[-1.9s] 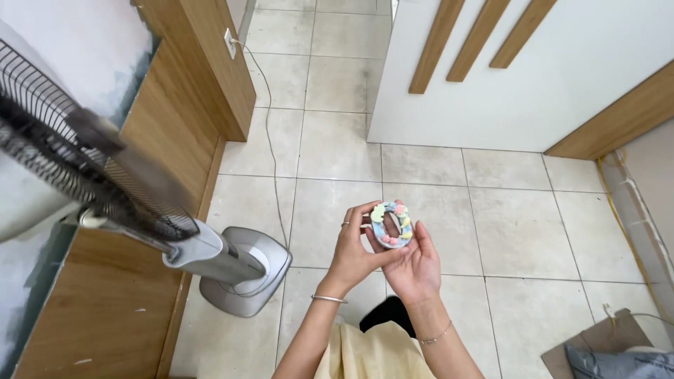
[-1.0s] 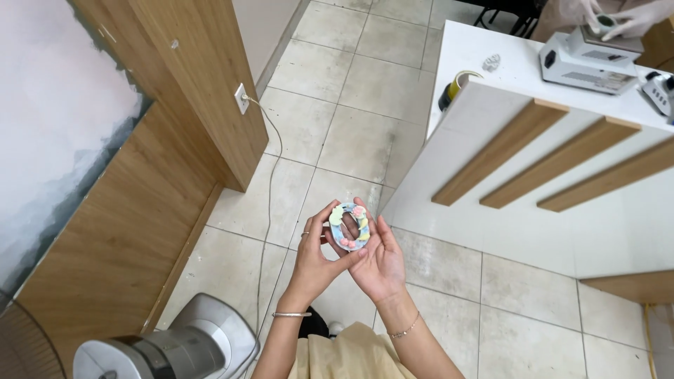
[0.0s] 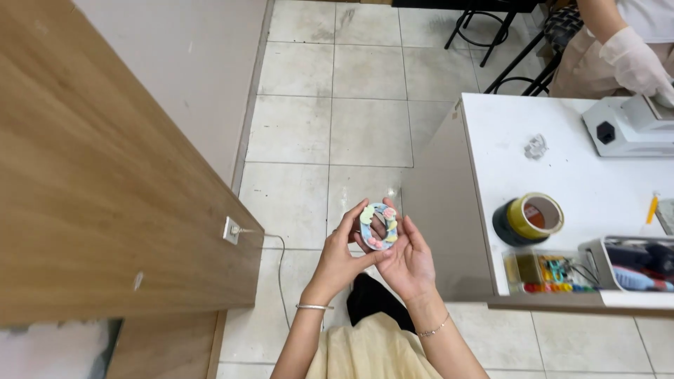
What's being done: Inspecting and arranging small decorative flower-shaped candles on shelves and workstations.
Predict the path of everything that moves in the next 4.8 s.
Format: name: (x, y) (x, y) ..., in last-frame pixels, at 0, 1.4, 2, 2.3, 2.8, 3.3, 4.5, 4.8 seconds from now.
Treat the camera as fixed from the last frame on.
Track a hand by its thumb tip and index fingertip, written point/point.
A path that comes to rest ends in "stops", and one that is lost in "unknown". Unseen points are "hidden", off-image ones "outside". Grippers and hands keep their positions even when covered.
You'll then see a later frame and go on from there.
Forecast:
pastel floral ring candle: (379, 226) outside outside outside outside outside outside outside
left hand: (390, 256)/(367, 201) outside outside outside outside outside outside outside
right hand: (408, 221)/(385, 202) outside outside outside outside outside outside outside

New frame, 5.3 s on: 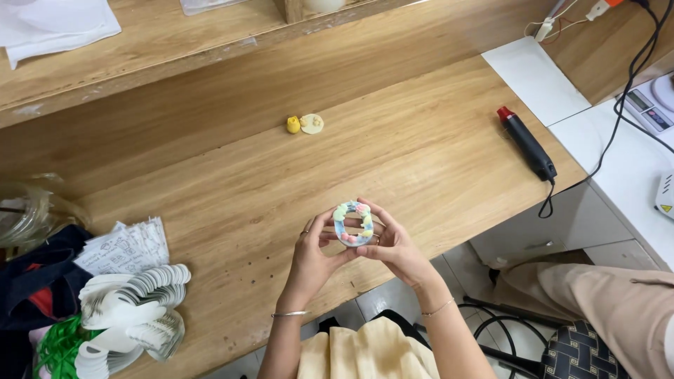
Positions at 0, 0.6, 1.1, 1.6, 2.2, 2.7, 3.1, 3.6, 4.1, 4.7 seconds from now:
pastel floral ring candle: (353, 223) (360, 187) (367, 152) (340, 116) (329, 116) (330, 114) (332, 112) (332, 112) (332, 112) hidden
left hand: (362, 248)/(340, 208) (370, 211)/(342, 183) (382, 190)/(347, 170) (339, 245)/(312, 244) (343, 257)/(318, 255) (341, 256)/(315, 253) (339, 235)/(329, 230) (347, 202)/(339, 196) (310, 269)/(298, 264) outside
right hand: (360, 250)/(358, 199) (367, 206)/(356, 184) (364, 168)/(364, 150) (338, 131)/(344, 106) (328, 127)/(330, 117) (323, 128)/(327, 120) (357, 144)/(361, 135) (381, 162)/(373, 157) (325, 215)/(312, 215) outside

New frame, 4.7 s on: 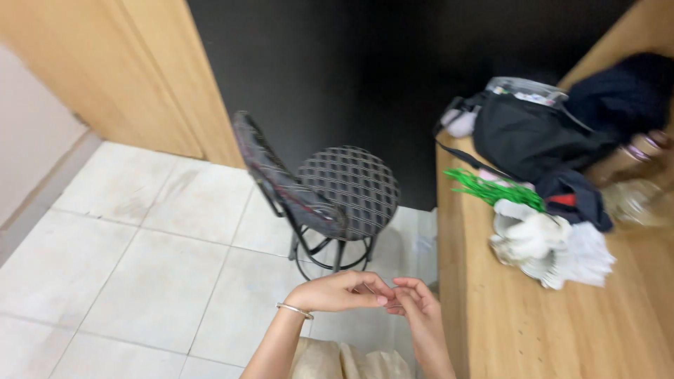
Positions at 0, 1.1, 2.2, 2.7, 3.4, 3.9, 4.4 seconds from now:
left hand: (380, 300)/(388, 297) outside outside outside unknown
right hand: (400, 290)/(395, 282) outside outside outside unknown

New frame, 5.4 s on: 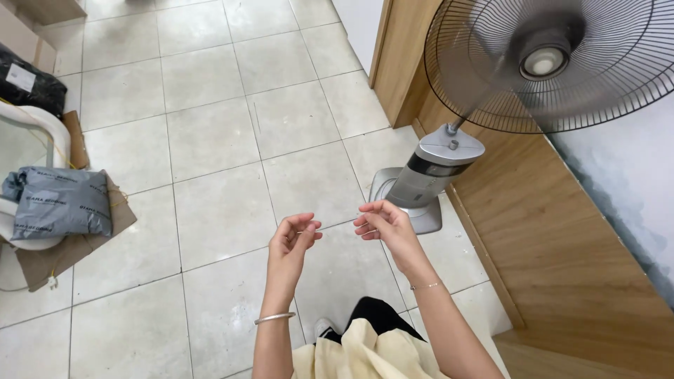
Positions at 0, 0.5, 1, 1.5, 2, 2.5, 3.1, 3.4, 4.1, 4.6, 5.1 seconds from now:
left hand: (313, 227)/(313, 219) (282, 106)/(285, 104) (264, 21)/(266, 23) outside outside outside outside outside outside outside outside
right hand: (368, 214)/(362, 212) (325, 94)/(320, 96) (312, 12)/(308, 15) outside outside outside outside outside outside outside outside

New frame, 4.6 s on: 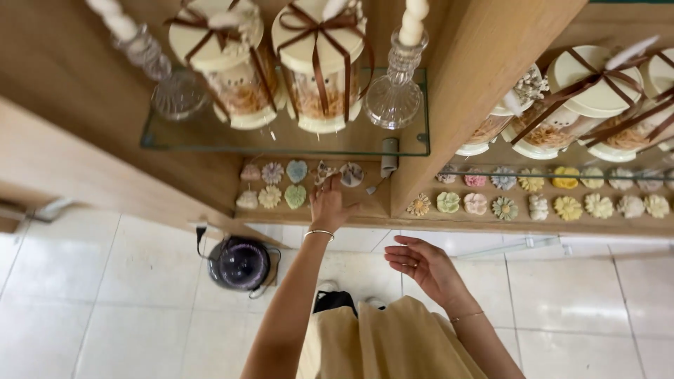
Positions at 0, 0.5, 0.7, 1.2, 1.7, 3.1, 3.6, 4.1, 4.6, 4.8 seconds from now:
round white candle with dried flowers: (351, 174) (352, 171) (353, 170) (382, 242) outside outside outside outside outside outside
left hand: (360, 206)/(338, 174) (362, 190)/(342, 159) (361, 182)/(344, 155) (388, 256)/(380, 221) outside outside outside outside outside outside
right hand: (413, 242)/(397, 240) (405, 262)/(392, 253) (400, 280)/(386, 269) (418, 279)/(405, 262) outside outside outside outside outside outside

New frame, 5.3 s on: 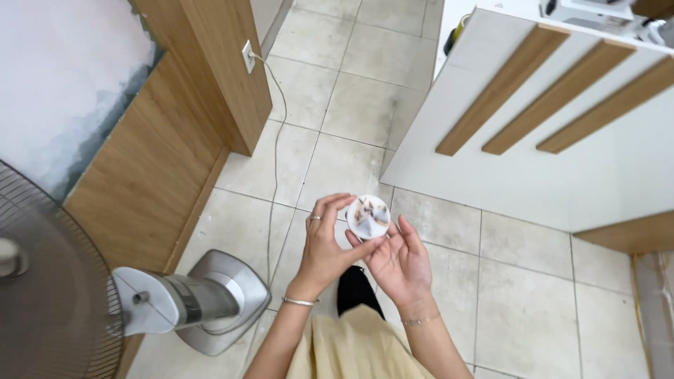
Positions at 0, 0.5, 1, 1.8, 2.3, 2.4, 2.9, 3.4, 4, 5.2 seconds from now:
round white candle with dried flowers: (369, 217) (384, 82) outside outside outside outside outside outside outside outside
left hand: (377, 244)/(352, 199) (403, 102)/(362, 62) outside outside outside outside outside outside outside outside
right hand: (403, 217)/(371, 204) (409, 83)/(382, 77) outside outside outside outside outside outside outside outside

